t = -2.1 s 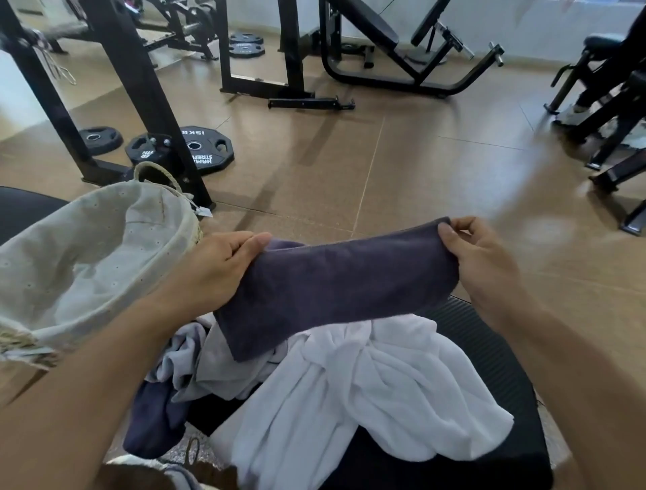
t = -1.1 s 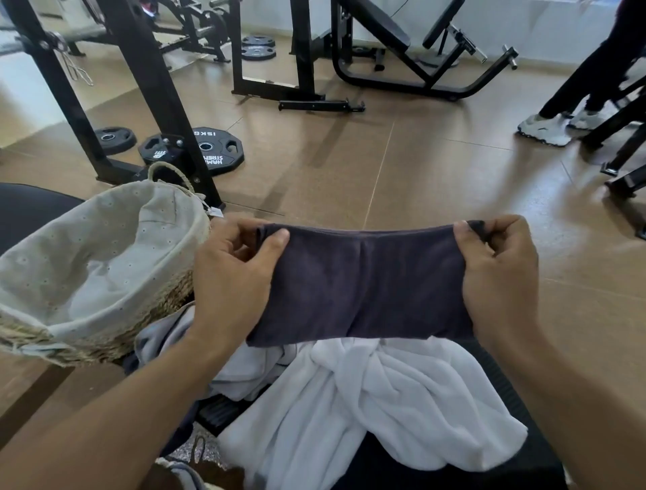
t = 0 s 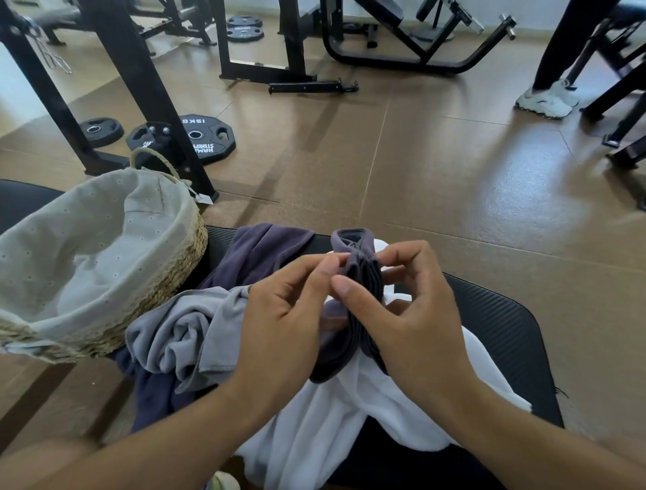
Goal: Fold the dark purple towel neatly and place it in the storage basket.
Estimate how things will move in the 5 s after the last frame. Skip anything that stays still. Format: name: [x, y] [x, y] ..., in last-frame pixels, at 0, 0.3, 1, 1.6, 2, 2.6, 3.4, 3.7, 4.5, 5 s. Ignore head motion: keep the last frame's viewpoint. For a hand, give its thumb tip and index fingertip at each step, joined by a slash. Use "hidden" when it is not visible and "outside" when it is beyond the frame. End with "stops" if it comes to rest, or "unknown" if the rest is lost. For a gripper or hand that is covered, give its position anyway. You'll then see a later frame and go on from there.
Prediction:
dark purple towel: [355, 298] [358, 294] [380, 284] [359, 314] [333, 312] [352, 315] [358, 280] [349, 301] [352, 321] [333, 285]
left hand: [328, 260]/[355, 261] [319, 265]/[351, 263] [336, 277]/[332, 253] [322, 250]/[325, 272] [314, 256]/[308, 273] [344, 309]/[328, 253] [324, 292]/[301, 258] [359, 308]/[349, 265] [361, 304]/[346, 280] [314, 242]/[314, 230]
right hand: [339, 281]/[373, 262] [333, 291]/[374, 259] [414, 240]/[422, 208] [408, 267]/[406, 243] [383, 270]/[391, 233] [361, 291]/[374, 265] [392, 272]/[402, 248] [354, 305]/[369, 265] [355, 282]/[353, 269] [381, 332]/[385, 280]

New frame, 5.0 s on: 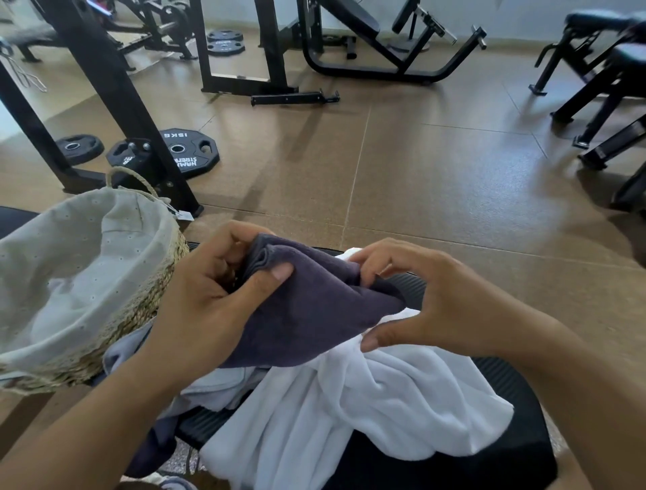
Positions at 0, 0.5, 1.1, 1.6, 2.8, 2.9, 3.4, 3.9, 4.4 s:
dark purple towel: [308, 301] [319, 298] [340, 351] [330, 337] [314, 279] [313, 278] [328, 280] [333, 310] [323, 328]
left hand: [287, 260]/[287, 247] [271, 257]/[283, 249] [330, 323]/[330, 315] [322, 318]/[321, 305] [268, 290]/[283, 273] [273, 292]/[290, 275] [316, 285]/[306, 246] [313, 289]/[324, 285] [295, 307]/[308, 294]
right hand: [358, 345]/[361, 292] [376, 290]/[375, 237] [347, 318]/[349, 295] [357, 319]/[377, 303] [352, 259]/[365, 229] [314, 321]/[322, 260] [342, 275]/[327, 262] [360, 311]/[343, 259] [355, 316]/[326, 290]

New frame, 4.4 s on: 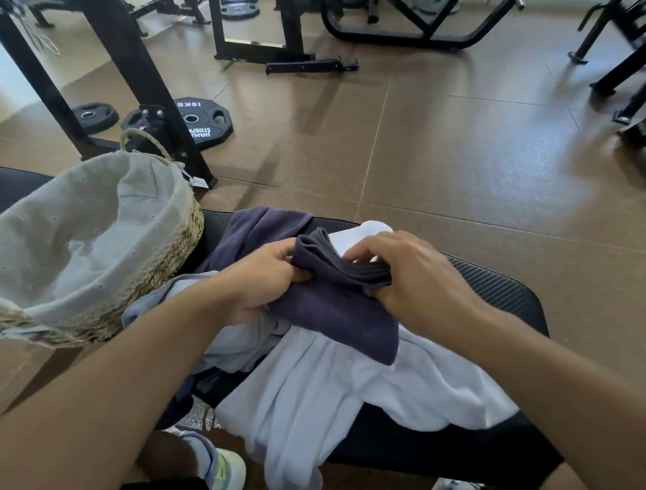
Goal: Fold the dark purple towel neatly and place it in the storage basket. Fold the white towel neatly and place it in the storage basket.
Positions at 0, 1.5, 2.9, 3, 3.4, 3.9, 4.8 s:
dark purple towel: [338, 298] [346, 281] [74, 219] [35, 212] [44, 262] [53, 267] [37, 265]
left hand: [310, 277]/[323, 264] [327, 259]/[327, 238] outside outside outside [10, 277]/outside outside
right hand: [372, 287]/[343, 260] [364, 304]/[363, 278] [91, 204]/[87, 212] [60, 189]/[56, 204] [56, 247]/[80, 251] [87, 266]/[100, 264] [61, 293]/[66, 256]

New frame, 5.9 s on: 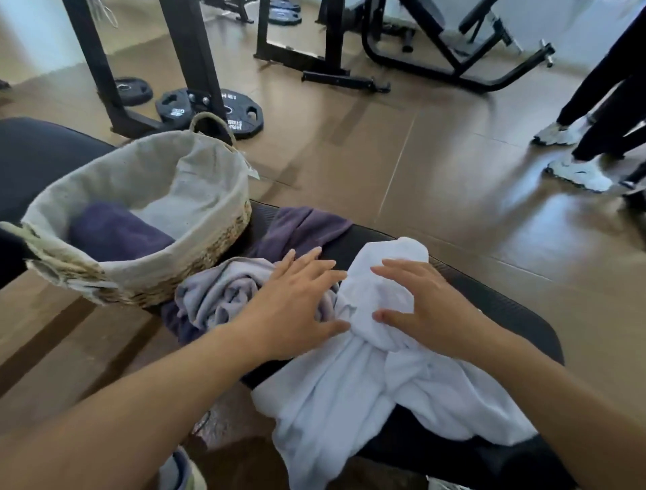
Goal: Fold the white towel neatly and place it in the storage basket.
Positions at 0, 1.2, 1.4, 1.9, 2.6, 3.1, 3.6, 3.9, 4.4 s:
white towel: [429, 374] [399, 327] [385, 302] [395, 264] [391, 312] [385, 279] [391, 307] [380, 300] [375, 305]
left hand: [352, 321]/[348, 267] [360, 246]/[365, 256] [324, 208]/[337, 219] [298, 190]/[309, 207] [384, 282]/[382, 278] [320, 205]/[311, 223] [372, 265]/[382, 273] [352, 251]/[360, 272] [358, 258]/[366, 267]
right hand: [373, 312]/[370, 265] [385, 309]/[387, 271] [412, 302]/[402, 289] [455, 226]/[458, 234] [411, 284]/[413, 276] [468, 243]/[454, 248] [417, 250]/[396, 234] [392, 300]/[395, 273] [381, 310]/[381, 306]

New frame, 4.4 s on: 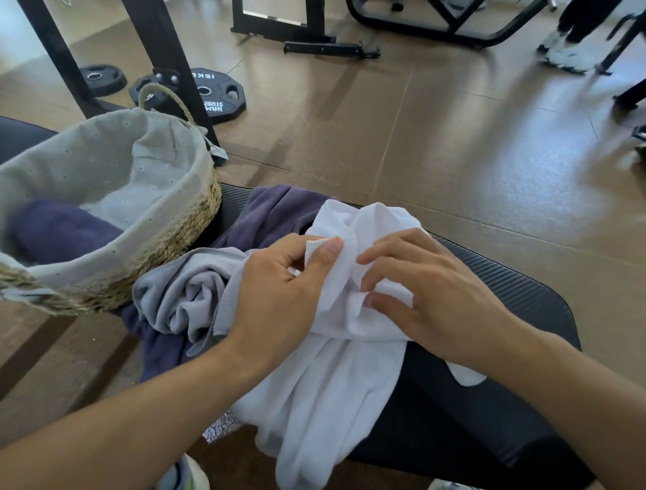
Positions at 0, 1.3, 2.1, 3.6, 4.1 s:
white towel: [355, 293] [377, 305] [375, 282] [363, 274] [370, 274]
left hand: [331, 240]/[342, 249] [365, 282]/[384, 275] [308, 231]/[325, 248] [265, 194]/[277, 215] [275, 203]/[277, 207]
right hand: [362, 299]/[363, 294] [365, 279]/[371, 280] [415, 294]/[428, 275] [469, 250]/[483, 245] [486, 235]/[498, 233]

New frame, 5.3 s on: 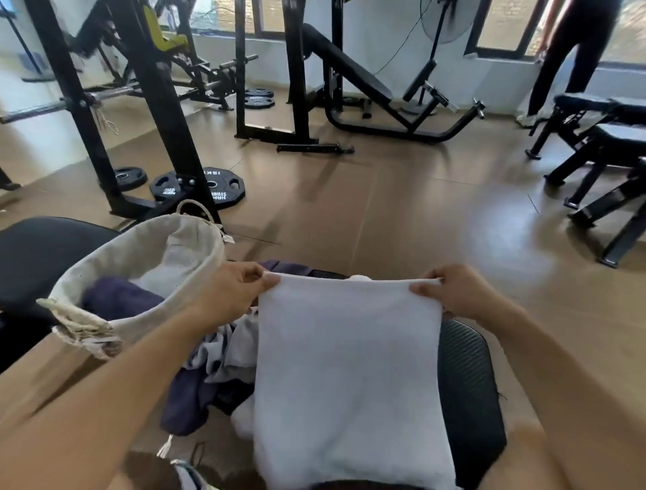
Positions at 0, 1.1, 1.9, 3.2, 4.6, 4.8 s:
white towel: [350, 379] [353, 390] [349, 391] [361, 337] [354, 371] [341, 351]
left hand: [279, 273]/[273, 288] [349, 317]/[337, 320] [331, 335]/[343, 326] [337, 301]/[312, 299] [333, 310]/[318, 297] [318, 282]/[300, 277]
right hand: [409, 286]/[417, 295] [342, 316]/[348, 318] [331, 324]/[348, 316] [398, 274]/[393, 270] [338, 349]/[350, 336] [371, 353]/[376, 341]

